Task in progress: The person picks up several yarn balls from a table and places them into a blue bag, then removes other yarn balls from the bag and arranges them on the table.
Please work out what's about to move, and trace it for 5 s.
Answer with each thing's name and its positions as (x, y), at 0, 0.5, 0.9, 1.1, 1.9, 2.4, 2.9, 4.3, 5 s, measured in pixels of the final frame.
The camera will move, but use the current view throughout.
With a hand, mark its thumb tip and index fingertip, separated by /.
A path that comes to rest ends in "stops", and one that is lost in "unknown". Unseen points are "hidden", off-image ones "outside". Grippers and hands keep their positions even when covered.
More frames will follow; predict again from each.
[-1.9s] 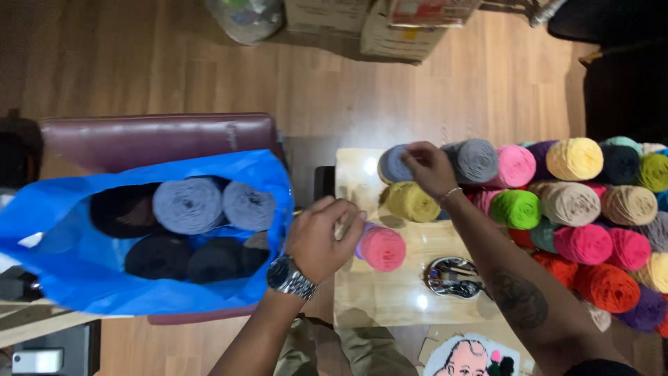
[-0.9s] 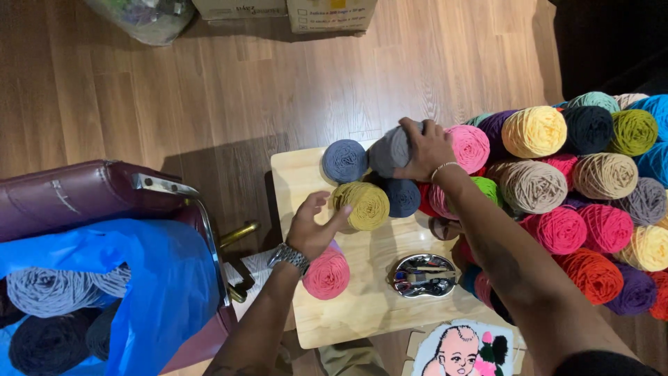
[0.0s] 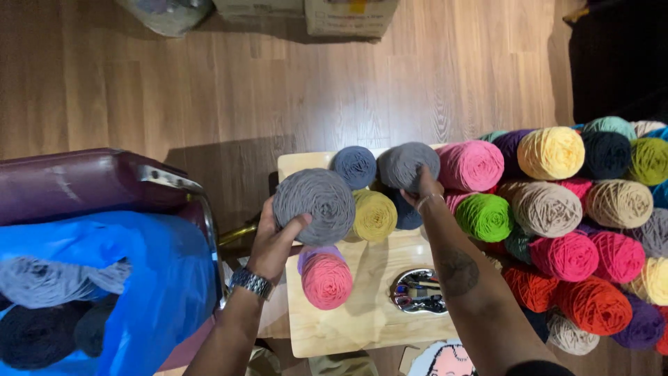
large grey yarn ball: (314, 207) (100, 287) outside outside outside (94, 312) (93, 308) hidden hidden
grey yarn ball: (408, 166) (235, 144) outside outside (20, 323) (31, 328) stops
blue bag: (110, 292) (110, 292) (110, 292) (110, 292) (110, 292) (128, 255) (112, 260) (107, 283) (107, 283)
left hand: (305, 217)/(290, 192) (49, 344)/(33, 279) outside outside outside outside outside (317, 230)/(311, 229) (335, 182)/(314, 178)
right hand: (421, 164)/(418, 172) (250, 149)/(224, 144) outside outside outside/(11, 283) (63, 325)/(108, 280) (77, 329)/(105, 272) (396, 201)/(399, 182) (397, 171)/(409, 177)

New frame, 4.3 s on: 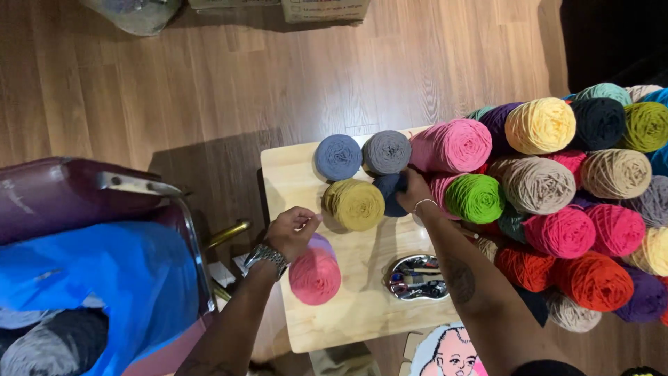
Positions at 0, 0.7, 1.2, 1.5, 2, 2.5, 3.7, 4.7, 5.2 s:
small grey yarn ball: (387, 153) (396, 156) (391, 141) (320, 113) outside (90, 334) (104, 323) outside (71, 359)
blue-grey yarn ball: (338, 157) (351, 159) (336, 143) (261, 177) outside outside outside outside outside
blue bag: (99, 301) (99, 301) (99, 301) (99, 301) (99, 301) (106, 272) (128, 254) (137, 242) (158, 231)
left hand: (320, 219)/(313, 218) (335, 170)/(313, 166) (336, 149)/(304, 143) (254, 191)/(257, 174) outside/(145, 372) outside outside/(135, 353) outside outside
right hand: (401, 186)/(403, 165) (400, 155)/(412, 161) (399, 144)/(400, 141) (339, 123)/(329, 114) (29, 292)/(32, 291) (122, 323)/(107, 258) (136, 284)/(134, 274) (95, 306)/(76, 290) (142, 329)/(133, 294)

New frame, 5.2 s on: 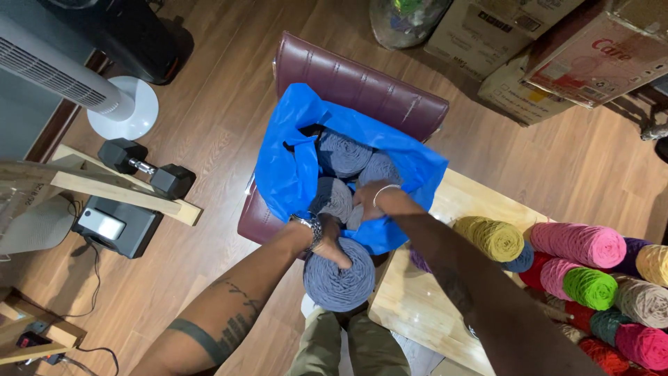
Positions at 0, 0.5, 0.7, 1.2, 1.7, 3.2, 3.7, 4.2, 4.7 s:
small grey yarn ball: (358, 215) (369, 208) (374, 205) stops
blue-grey yarn ball: (339, 275) (348, 188) (331, 154) (290, 119) (303, 115) hidden hidden (289, 126) (289, 126)
mustard yellow yarn ball: (500, 241) hidden hidden hidden hidden (500, 245) (484, 216) (505, 212) (327, 196)
mustard yellow yarn ball: (470, 232) (470, 232) (470, 232) (470, 232) (470, 232) (470, 232) (470, 232) (474, 218) (399, 102)
blue bag: (344, 172) (337, 173) (342, 169) (333, 162) (331, 166) (312, 188) stops
left hand: (345, 269)/(324, 242) (339, 178)/(342, 186) (328, 146)/(322, 153) (283, 110)/(270, 129) (311, 147)/(275, 105) (489, 244)/(466, 227) (488, 218)/(464, 204) (497, 209)/(487, 203) (298, 201)/(309, 190)
right hand: (365, 227)/(355, 202) (405, 185)/(414, 178) (411, 164)/(415, 135) (425, 133)/(410, 94) (442, 130)/(417, 111) (497, 249)/(506, 242) (484, 248)/(476, 252) (481, 224)/(472, 221) (451, 105)/(403, 107)

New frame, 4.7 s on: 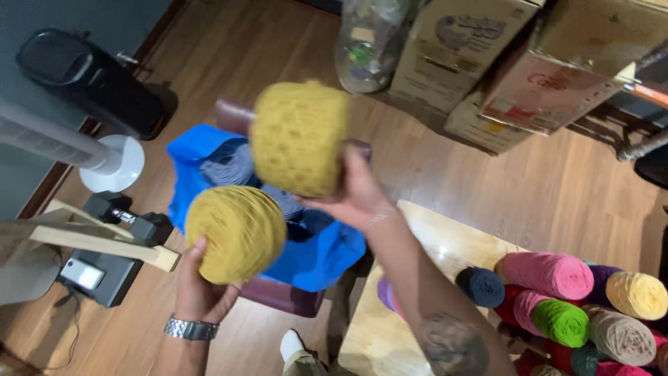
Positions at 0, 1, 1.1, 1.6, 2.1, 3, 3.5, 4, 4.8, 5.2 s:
mustard yellow yarn ball: (236, 233) (303, 193) (321, 203) (325, 196) stops
mustard yellow yarn ball: (300, 139) (278, 182) stops
navy yarn ball: (480, 286) (480, 286) (480, 286) (480, 286) (480, 286) (478, 292) (441, 186) (234, 149) (220, 209) (221, 219)
blue bag: (266, 214) (286, 210) (282, 207) (265, 205) (241, 214) (241, 214) (241, 214) (241, 214) (277, 198) (253, 207)
left hand: (207, 240)/(231, 229) (291, 194)/(303, 198) (311, 198)/(318, 203) (323, 193)/(321, 195) (305, 198)/(287, 198) (427, 259)/(416, 245) (433, 247)/(416, 258) (238, 253)/(237, 217) (183, 255)/(179, 254) (313, 316)/(317, 305)
right hand: (344, 139)/(305, 143) (335, 244)/(352, 246) (345, 262)/(354, 267) (316, 276)/(333, 276) (504, 207)/(510, 191) (488, 295)/(486, 300) (459, 201)/(446, 187) (251, 160)/(246, 158) (216, 209)/(234, 196) (411, 261)/(407, 245)

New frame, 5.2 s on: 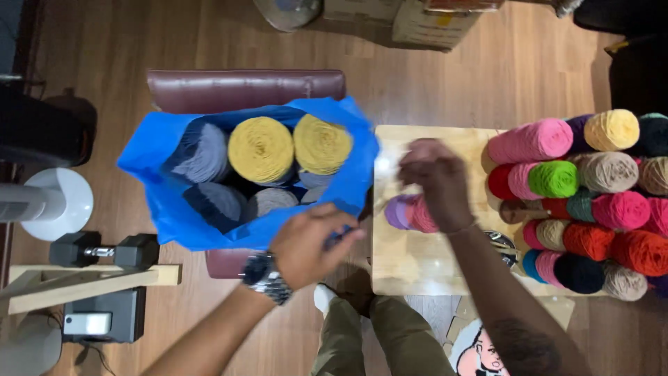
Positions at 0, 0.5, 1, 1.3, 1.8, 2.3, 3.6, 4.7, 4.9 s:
coral pink yarn ball: (423, 214) (426, 209) (281, 144) (269, 198) (265, 206) (285, 200) (265, 194) stops
lavender yarn ball: (403, 212) (403, 212) (403, 212) (403, 212) (403, 212) (414, 202) (308, 192) (332, 177) (332, 177)
purple yarn ball: (396, 207) (396, 207) (396, 207) (396, 207) (396, 207) (396, 207) (396, 207) (403, 185) (403, 116)
blue bag: (250, 172) (250, 172) (259, 173) (263, 167) (255, 170) (255, 170) (256, 164) (271, 161) (271, 161)
left hand: (358, 237)/(355, 228) (406, 238)/(398, 233) (276, 238)/(282, 232) (273, 251)/(276, 249) (283, 219)/(277, 204) (295, 222)/(285, 176) (318, 234)/(325, 222) (325, 172)/(313, 143) (213, 172)/(126, 140)
right hand: (420, 161)/(410, 151) (420, 220)/(434, 187) (290, 174)/(292, 99) (272, 226)/(257, 173) (351, 135)/(347, 114) (402, 217)/(427, 180) (325, 213)/(299, 165) (400, 187)/(413, 171) (405, 122)/(418, 98)

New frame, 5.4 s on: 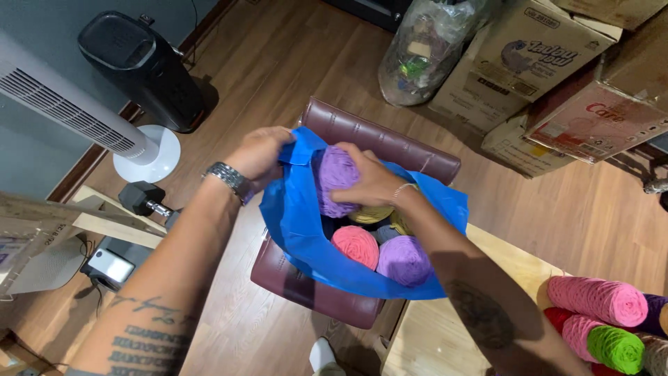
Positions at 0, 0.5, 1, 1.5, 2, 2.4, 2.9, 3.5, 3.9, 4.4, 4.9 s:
purple yarn ball: (337, 181) (336, 150) (334, 154) (333, 159) (346, 148) (336, 161) (324, 176) (324, 176) hidden hidden hidden
bright pink yarn ball: (622, 304) (622, 304) (622, 304) (622, 304) (622, 304) (622, 304) (622, 304) (622, 304) (622, 304) (626, 300) (565, 294)
blue bag: (360, 217) (371, 215) (379, 215) (374, 212) (379, 216) (376, 222) (353, 230) stops
left hand: (291, 135)/(300, 139) (309, 131)/(316, 134) (325, 138)/(327, 144) (305, 127)/(310, 126) (310, 125)/(319, 122) (321, 134)/(330, 130) (314, 157)/(295, 116) (596, 291)/(582, 281) (639, 344)/(601, 332) (593, 346)/(572, 338) (578, 299)/(547, 284)
right hand: (333, 199)/(337, 145) (319, 179)/(334, 146) (321, 181)/(320, 159) (323, 186)/(339, 149) (328, 177)/(324, 153) (309, 181)/(313, 155) (336, 202)/(352, 169) (614, 309)/(619, 300) outside/(643, 375) (600, 317)/(635, 278) (591, 313)/(597, 270)

